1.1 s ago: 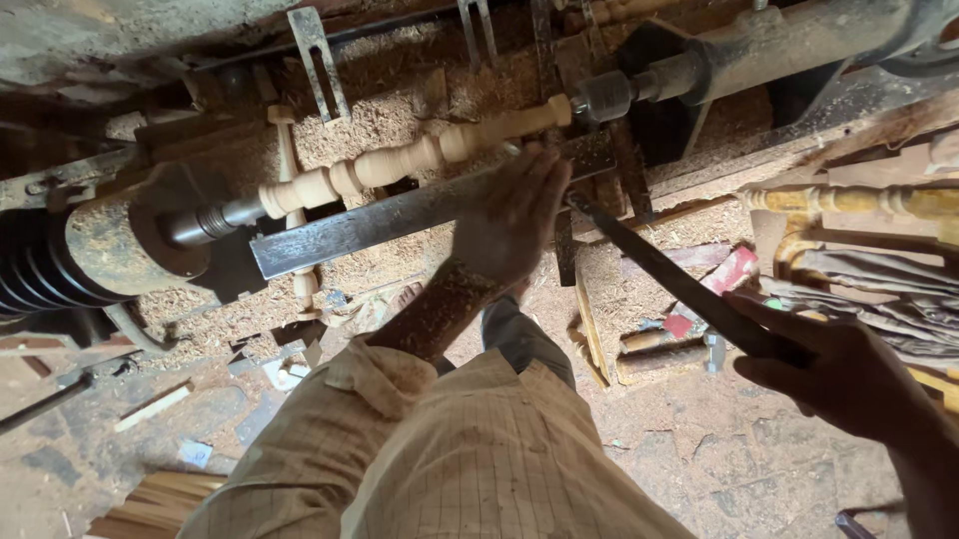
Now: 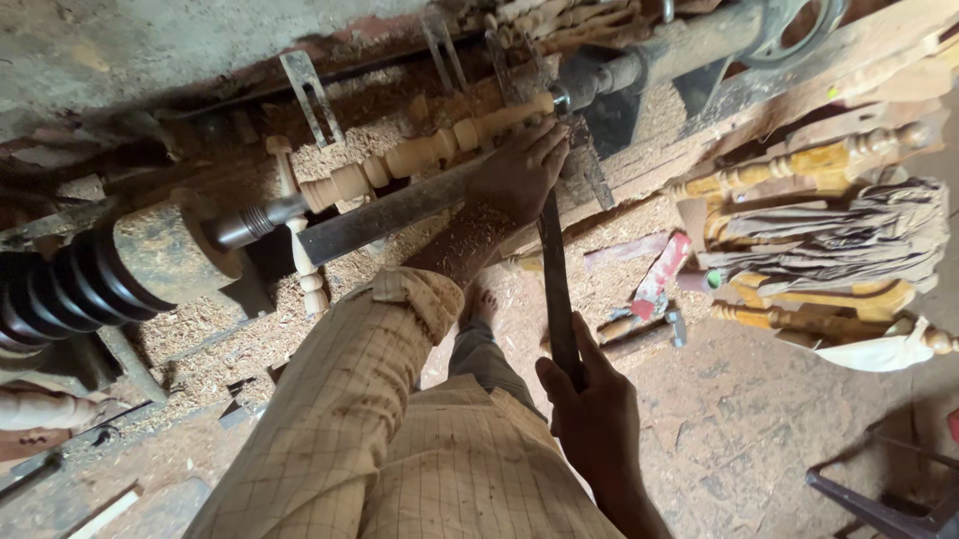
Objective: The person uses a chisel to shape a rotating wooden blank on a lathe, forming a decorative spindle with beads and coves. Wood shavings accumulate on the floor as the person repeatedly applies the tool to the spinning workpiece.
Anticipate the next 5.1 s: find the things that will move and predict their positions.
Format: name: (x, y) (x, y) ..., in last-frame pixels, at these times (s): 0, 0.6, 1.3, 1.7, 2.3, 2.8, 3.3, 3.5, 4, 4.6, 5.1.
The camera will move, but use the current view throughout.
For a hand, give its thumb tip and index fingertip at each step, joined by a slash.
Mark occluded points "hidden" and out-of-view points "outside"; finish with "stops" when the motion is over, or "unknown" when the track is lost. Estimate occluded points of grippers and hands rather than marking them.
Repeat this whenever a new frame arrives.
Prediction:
long dark metal turning chisel: (554, 269) (583, 256) (625, 192) (606, 218) (576, 275) (583, 268) (617, 230) (617, 215) (623, 225) (573, 268) (612, 233)
left hand: (557, 173)/(564, 137) (545, 155)/(566, 135) (522, 150)/(520, 139) (520, 172)/(529, 151) (535, 179)/(546, 150) (545, 186)/(547, 161) (539, 175)/(541, 162) (530, 157)/(536, 148) (534, 163)/(539, 154) (525, 183)/(538, 170) (534, 167)/(536, 154)
right hand: (539, 359)/(572, 316) (607, 364)/(619, 304) (713, 241)/(701, 233) (696, 278)/(678, 247) (612, 384)/(630, 331) (616, 387)/(634, 320) (697, 314)/(685, 255) (699, 285)/(676, 235) (695, 297)/(672, 246) (621, 384)/(632, 322) (687, 314)/(677, 265)

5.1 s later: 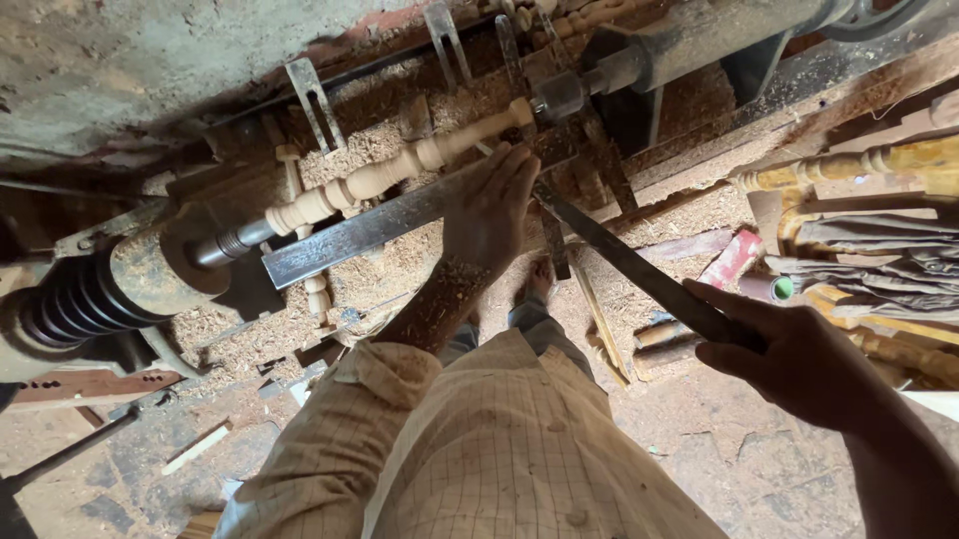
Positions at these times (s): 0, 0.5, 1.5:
long dark metal turning chisel: (614, 250) (565, 286) (550, 285)
left hand: (531, 174)/(533, 159) (541, 193)/(559, 159) (545, 182)/(568, 151)
right hand: (693, 350)/(695, 289) (580, 413)/(616, 357) (531, 410)/(581, 356)

